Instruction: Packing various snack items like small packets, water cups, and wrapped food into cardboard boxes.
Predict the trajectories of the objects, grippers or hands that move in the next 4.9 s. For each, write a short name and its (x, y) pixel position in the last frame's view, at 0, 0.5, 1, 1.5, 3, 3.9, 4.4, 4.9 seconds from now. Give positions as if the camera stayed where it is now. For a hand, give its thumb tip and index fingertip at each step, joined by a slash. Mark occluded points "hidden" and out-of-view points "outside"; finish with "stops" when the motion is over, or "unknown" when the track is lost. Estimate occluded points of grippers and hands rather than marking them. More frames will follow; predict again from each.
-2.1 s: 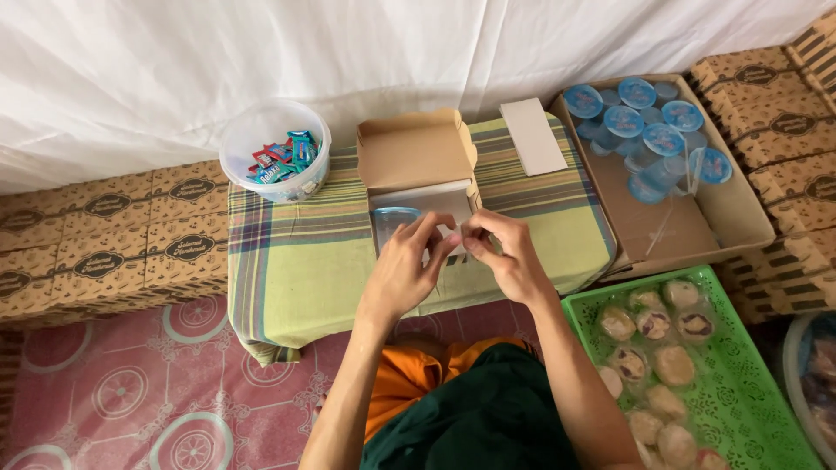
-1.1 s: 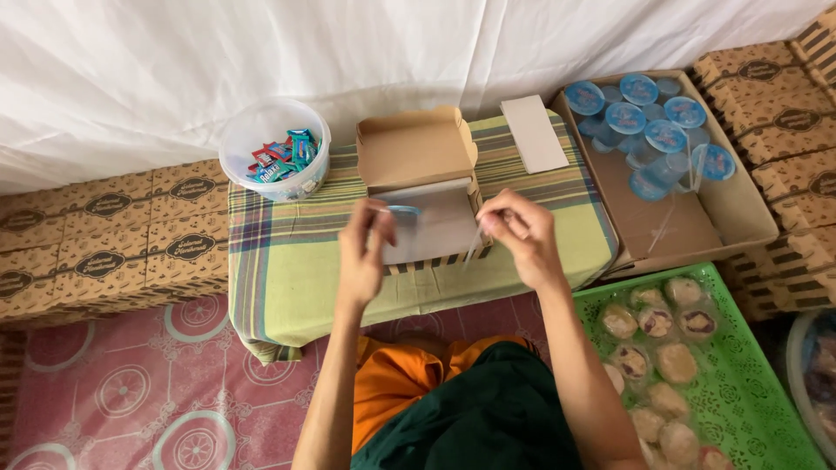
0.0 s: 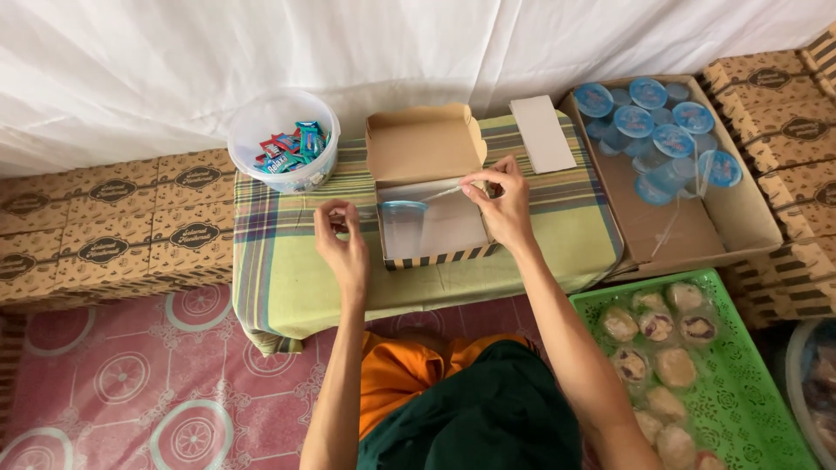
purple-topped pastry in clear wrapper: (656, 326) (656, 326) (656, 326) (656, 326) (668, 311) (674, 311) (658, 261) (565, 195)
left hand: (349, 203)/(347, 203) (365, 207)/(366, 211) (368, 211)/(376, 224) (372, 205)/(356, 189) (384, 204)/(379, 181) stops
right hand: (462, 189)/(461, 185) (438, 200)/(429, 196) (380, 221)/(370, 213) (503, 188)/(505, 184) (662, 317)/(653, 292) (656, 310)/(684, 297) (643, 254)/(677, 219) (585, 181)/(583, 167)

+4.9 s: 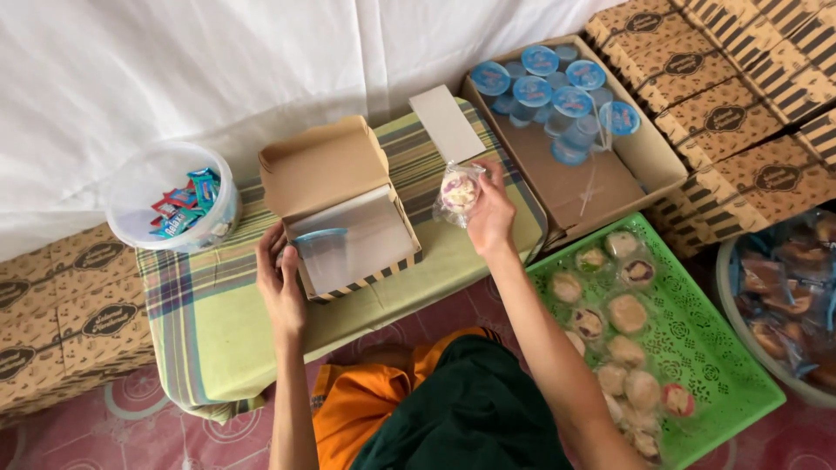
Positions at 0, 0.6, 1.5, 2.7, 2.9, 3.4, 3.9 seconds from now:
purple-topped pastry in clear wrapper: (458, 193) (455, 199) (448, 185) (442, 184) (444, 190) stops
left hand: (292, 246)/(282, 223) (411, 200)/(407, 181) (422, 162)/(422, 164) (434, 163)/(432, 161) (435, 167)/(431, 160) (427, 162)/(430, 160) (431, 170)/(432, 159)
right hand: (481, 172)/(477, 159) (469, 178)/(469, 179) (472, 181)/(471, 167) (469, 184)/(475, 176) (467, 184)/(474, 175) (479, 181)/(500, 176) (469, 181)/(476, 176)

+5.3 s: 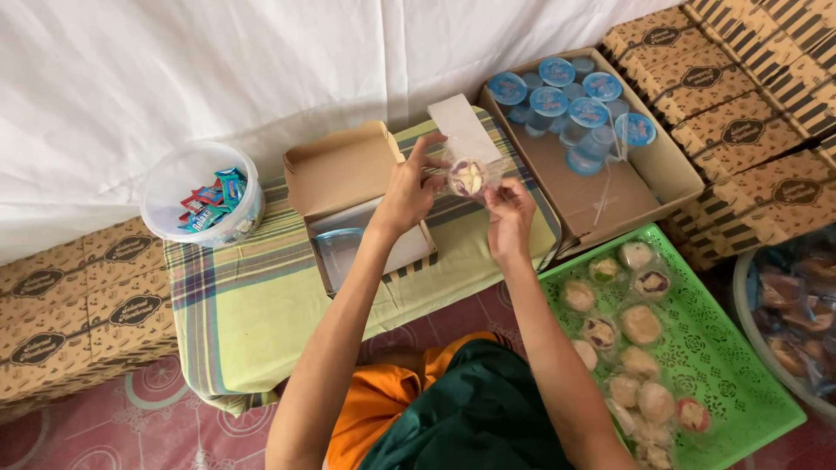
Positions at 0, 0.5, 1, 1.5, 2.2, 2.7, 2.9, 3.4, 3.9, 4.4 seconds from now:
purple-topped pastry in clear wrapper: (468, 178) (461, 176) (378, 208) (386, 244) (387, 252) stops
left hand: (437, 179)/(445, 135) (430, 173)/(446, 152) (347, 217)/(347, 196) (361, 260)/(361, 241) (350, 247)/(366, 227) (362, 257)/(365, 242) (352, 256)/(356, 246) (342, 268)/(345, 251) (342, 279)/(342, 252) (342, 270)/(338, 252)
right hand: (483, 188)/(493, 185) (498, 186)/(503, 180) (481, 192)/(480, 188) (476, 196)/(475, 190) (474, 196)/(473, 191) (474, 197)/(473, 192) (475, 196)/(473, 191) (474, 195)/(473, 191) (503, 181)/(502, 207) (681, 223)/(711, 209)

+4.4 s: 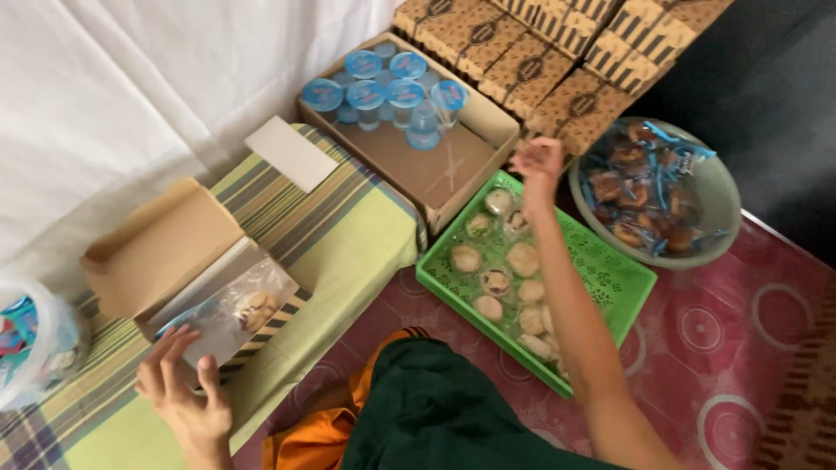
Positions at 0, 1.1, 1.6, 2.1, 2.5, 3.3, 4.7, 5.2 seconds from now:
Susu Vanila bun in blue-edged packet: hidden (630, 176) (495, 173) (367, 240) (355, 226) (354, 223) (340, 234) (343, 234)
left hand: (209, 353)/(199, 335) (212, 347)/(203, 330) (213, 351)/(202, 332) (206, 356)/(194, 332) (203, 357)/(188, 334) (199, 363)/(175, 340) stops
right hand: (518, 162)/(534, 141) (618, 193)/(635, 184) (492, 204)/(500, 192) (398, 224)/(379, 221) (394, 172)/(390, 162) (338, 266)/(327, 208) (334, 263)/(308, 232) (368, 265)/(314, 217)

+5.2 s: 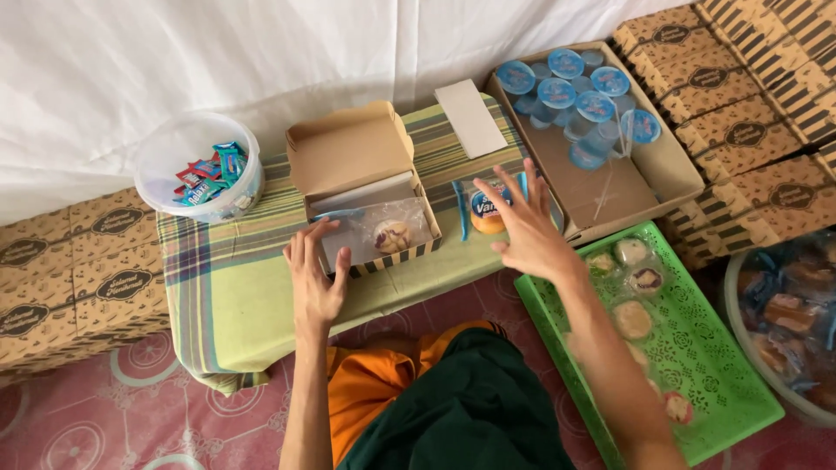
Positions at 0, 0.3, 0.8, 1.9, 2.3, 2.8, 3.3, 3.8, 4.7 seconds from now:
Susu Vanila bun in blue-edged packet: (491, 208) (489, 209) (490, 181) (469, 203) (469, 204) (471, 205) stops
left hand: (349, 248)/(338, 223) (346, 249)/(336, 224) (345, 249)/(335, 224) (346, 248)/(336, 223) (346, 247)/(336, 223) (345, 258)/(359, 224) (357, 239)/(367, 221) (359, 256)/(368, 238) (371, 272)/(372, 246)
right hand: (497, 245)/(477, 181) (492, 239)/(457, 199) (491, 181)/(478, 135) (463, 228)/(445, 183) (456, 219)/(447, 181) (456, 220)/(451, 182) (456, 221)/(452, 182) (456, 218)/(453, 181) (483, 195)/(493, 152)

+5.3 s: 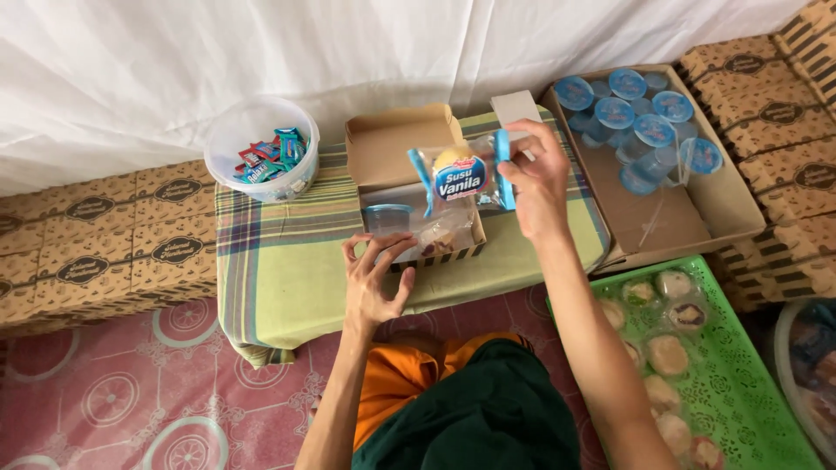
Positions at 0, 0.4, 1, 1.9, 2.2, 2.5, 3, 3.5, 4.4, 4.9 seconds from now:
cardboard snack box with hinged lid: (409, 185) (409, 185) (409, 185) (409, 185) (409, 185) (409, 185) (409, 185) (413, 186) (421, 183) (426, 189)
Susu Vanila bun in blue-edged packet: (460, 175) (419, 191) (422, 203) (433, 205) (432, 204) (423, 203) (427, 202) (432, 199) (439, 204) (442, 212)
left hand: (415, 269)/(418, 243) (414, 270)/(417, 244) (410, 265)/(412, 238) (406, 248)/(411, 229) (404, 248)/(410, 225) (404, 247)/(409, 225) (403, 247)/(402, 230) (372, 229)/(366, 208) (383, 247)/(385, 229) (391, 253)/(392, 235)
right hand: (495, 166)/(511, 124) (449, 164)/(445, 127) (440, 183)/(420, 164) (461, 192)/(446, 185) (458, 186)/(448, 180) (441, 220)/(426, 216) (437, 229)/(426, 216) (471, 218)/(457, 200) (464, 242)/(453, 208) (466, 242)/(461, 217)

